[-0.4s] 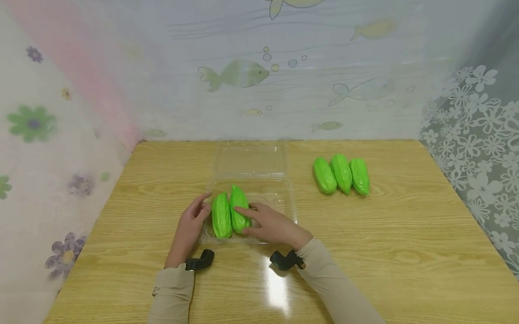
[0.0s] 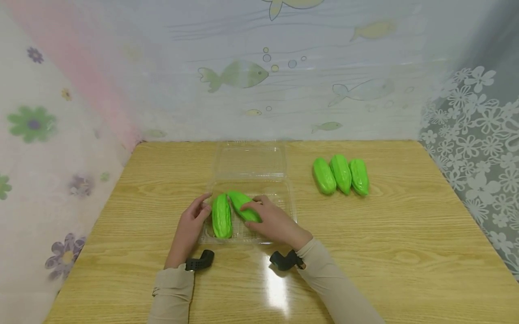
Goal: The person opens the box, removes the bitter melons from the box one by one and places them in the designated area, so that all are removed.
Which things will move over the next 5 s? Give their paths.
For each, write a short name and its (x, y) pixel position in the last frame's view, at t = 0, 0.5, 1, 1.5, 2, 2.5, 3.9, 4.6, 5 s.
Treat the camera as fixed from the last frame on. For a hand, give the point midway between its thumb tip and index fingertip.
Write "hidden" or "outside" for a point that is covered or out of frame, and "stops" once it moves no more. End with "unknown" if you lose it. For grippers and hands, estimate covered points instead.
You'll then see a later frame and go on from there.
green plastic bitter melon: (245, 208) (247, 208) (248, 206) (248, 204) (249, 202) (264, 190) (317, 169) (344, 169) (346, 167)
right hand: (240, 217) (243, 216) (246, 213) (247, 210) (252, 200) (264, 188) (317, 166) (343, 166) (349, 164)

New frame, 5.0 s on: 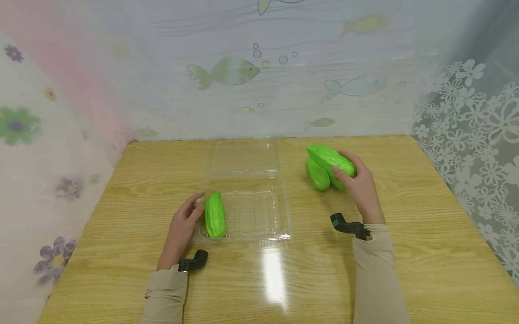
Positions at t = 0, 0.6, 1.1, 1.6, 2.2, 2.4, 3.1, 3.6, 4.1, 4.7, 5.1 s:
green plastic bitter melon: (332, 161) (351, 161) (366, 162) (373, 163) (376, 167) (376, 169) (376, 175) (375, 173) (372, 172) stops
right hand: (335, 158) (350, 159) (366, 159) (373, 160) (375, 164) (376, 165) (377, 172) (377, 174) (375, 174) stops

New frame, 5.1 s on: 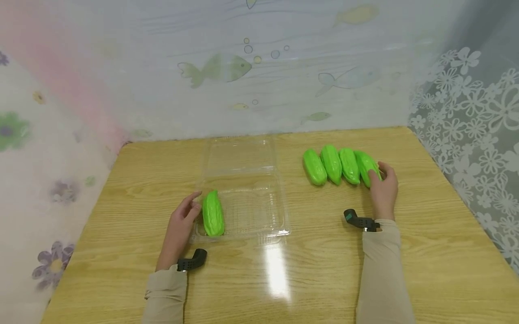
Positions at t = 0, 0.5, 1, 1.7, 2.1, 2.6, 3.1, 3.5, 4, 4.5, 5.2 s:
right hand: (374, 164) (382, 161) (383, 154) (337, 153) (321, 155) (305, 161) (267, 176) (241, 193) (229, 198) (222, 199) (211, 208)

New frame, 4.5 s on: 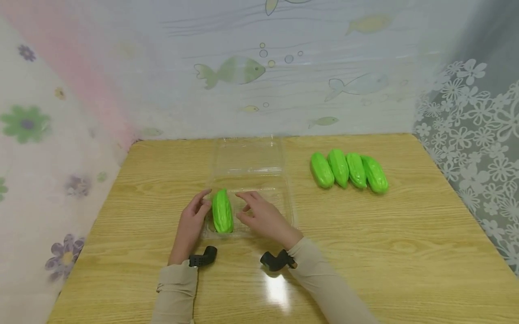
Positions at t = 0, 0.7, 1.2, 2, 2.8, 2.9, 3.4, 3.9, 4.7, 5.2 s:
green plastic bitter melon: (222, 212) (224, 218) (225, 220) (230, 215) (235, 209) (238, 209) (244, 203) (251, 198) (269, 181) (282, 176)
right hand: (234, 203) (223, 212) (221, 221) (228, 218) (238, 209) (239, 206) (246, 199) (252, 194) (270, 178) (284, 173)

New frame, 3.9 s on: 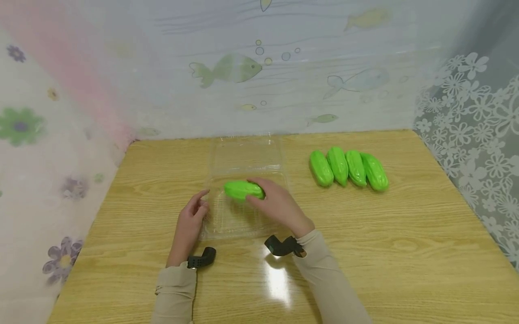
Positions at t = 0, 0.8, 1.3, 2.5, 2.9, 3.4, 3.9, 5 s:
green plastic bitter melon: (244, 191) (261, 176) (274, 171) (302, 166) (309, 166) (310, 167) (308, 168) (305, 170)
right hand: (245, 187) (261, 173) (275, 167) (302, 163) (308, 163) (309, 163) (306, 166) (303, 171)

